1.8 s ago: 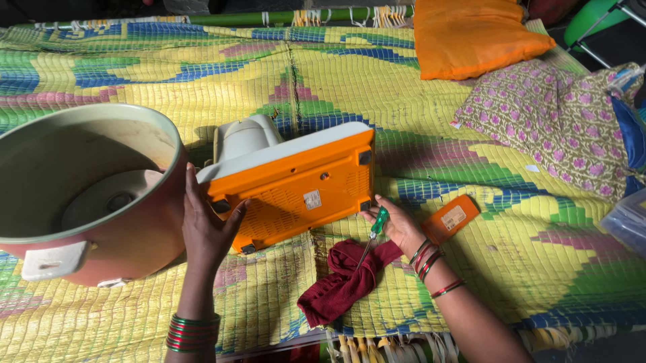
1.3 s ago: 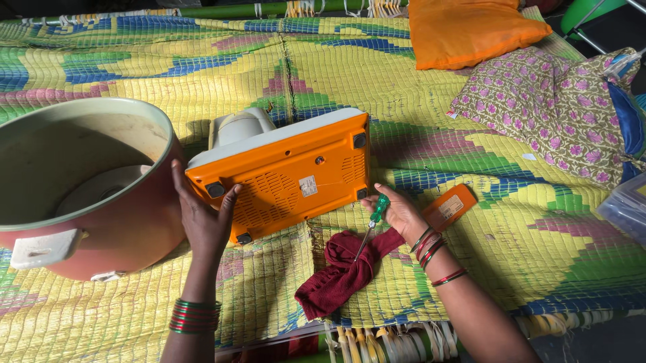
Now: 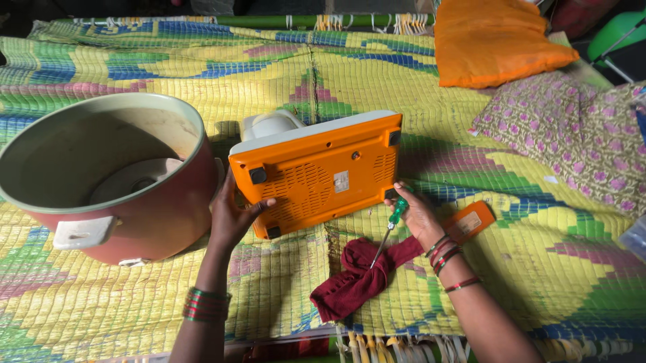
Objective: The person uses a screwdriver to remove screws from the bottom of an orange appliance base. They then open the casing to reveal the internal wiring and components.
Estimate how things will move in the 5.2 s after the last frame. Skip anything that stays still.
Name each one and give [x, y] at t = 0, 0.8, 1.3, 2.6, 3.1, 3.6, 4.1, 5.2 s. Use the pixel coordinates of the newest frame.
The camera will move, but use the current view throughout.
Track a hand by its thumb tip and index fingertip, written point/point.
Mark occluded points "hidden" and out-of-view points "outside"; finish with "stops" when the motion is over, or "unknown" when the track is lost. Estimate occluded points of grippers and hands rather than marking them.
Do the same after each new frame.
orange and white appliance: [318, 175] [337, 162] [315, 154] [321, 154] [332, 147] [337, 147] [327, 138] [325, 144]
green-handled screwdriver: [391, 226] [431, 221] [427, 223] [423, 216] [426, 215] [424, 219] [445, 183] [362, 197]
left hand: [274, 203]/[238, 160] [281, 190]/[248, 161] [246, 180]/[220, 161] [245, 178]/[241, 173] [259, 182]/[264, 168] [272, 192]/[257, 167] [278, 195]/[243, 168] [304, 207]/[263, 158]
right hand: [399, 187]/[398, 186] [433, 174]/[430, 170] [417, 180]/[414, 166] [416, 183]/[417, 171] [425, 172]/[420, 172] [427, 175]/[420, 177] [483, 167]/[485, 148] [356, 213]/[366, 189]

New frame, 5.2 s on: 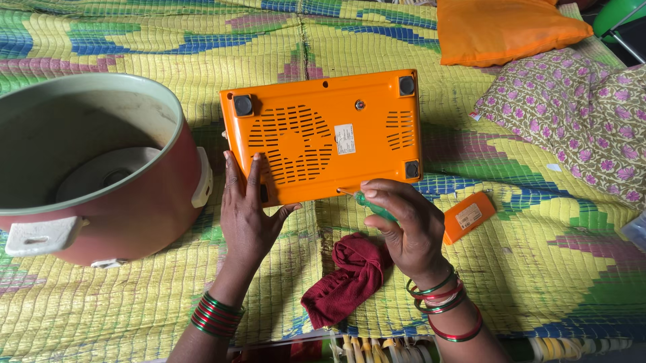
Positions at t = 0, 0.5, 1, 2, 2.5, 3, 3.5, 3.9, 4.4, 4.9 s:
green-handled screwdriver: [367, 201] [367, 201] [365, 200] [382, 209] [364, 209] [364, 209] [349, 229] [359, 217] [360, 202] [364, 205]
right hand: [360, 218]/[372, 192] [366, 225]/[375, 203] [352, 221]/[359, 199] [389, 219]/[381, 212] [366, 211]/[371, 225] [381, 212]/[380, 202] [359, 227]/[347, 242] [367, 230]/[376, 192] [339, 208]/[362, 189] [364, 220]/[379, 196]

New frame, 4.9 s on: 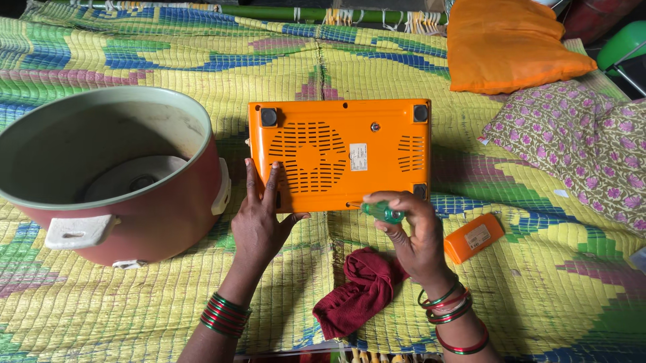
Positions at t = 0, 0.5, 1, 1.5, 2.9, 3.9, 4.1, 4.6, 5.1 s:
right hand: [377, 224]/[392, 202] [382, 229]/[378, 224] [383, 231]/[380, 227] [380, 228]/[387, 221] [378, 231]/[382, 218] [383, 224]/[373, 219] [369, 239]/[374, 223] [383, 227]/[373, 219] [383, 232]/[378, 229]

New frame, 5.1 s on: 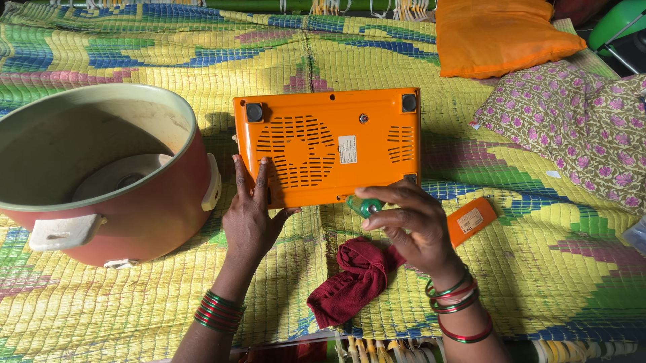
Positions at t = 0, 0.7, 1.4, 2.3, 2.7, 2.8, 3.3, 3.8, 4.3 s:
right hand: [373, 226]/[369, 223] [374, 221]/[374, 212] [373, 218]/[379, 210] [363, 216]/[383, 206] [379, 213]/[365, 207] [365, 228]/[367, 207] [375, 212]/[367, 199] [370, 220]/[368, 211] [374, 214]/[376, 204]

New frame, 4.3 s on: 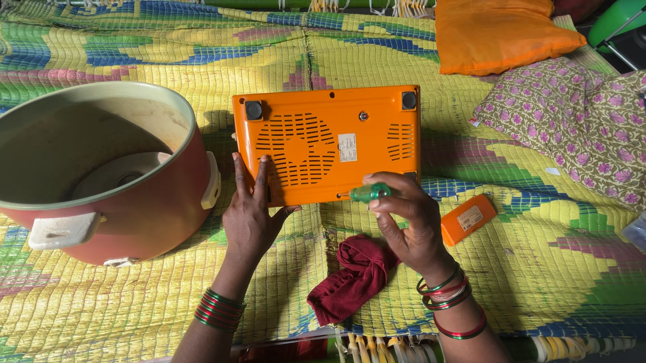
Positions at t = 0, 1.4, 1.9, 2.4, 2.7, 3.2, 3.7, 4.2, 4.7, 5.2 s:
right hand: [373, 213]/[376, 202] [367, 215]/[372, 191] [372, 209]/[370, 196] [370, 215]/[374, 206] [368, 221]/[391, 210] [371, 209]/[379, 191] [371, 223]/[376, 207] [373, 216]/[365, 208] [370, 212]/[370, 199] [363, 218]/[370, 205]

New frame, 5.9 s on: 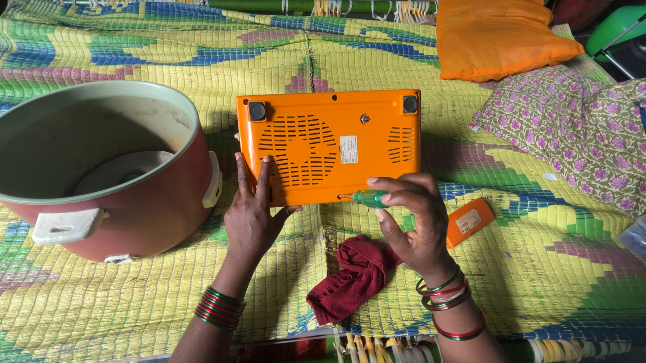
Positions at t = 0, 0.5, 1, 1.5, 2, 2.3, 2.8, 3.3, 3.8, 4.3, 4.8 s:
green-handled screwdriver: [366, 198] [369, 197] [368, 196] [367, 196] [370, 200] [366, 194] [369, 198] [365, 192] [370, 195] [363, 235] [369, 214]
right hand: [376, 210]/[391, 202] [373, 207]/[387, 203] [364, 228]/[375, 201] [384, 206]/[379, 195] [371, 219]/[385, 218] [380, 210]/[387, 201] [367, 209]/[382, 205] [374, 208]/[364, 199] [379, 209]/[392, 200] [376, 204]/[359, 193] [347, 229]/[357, 203]

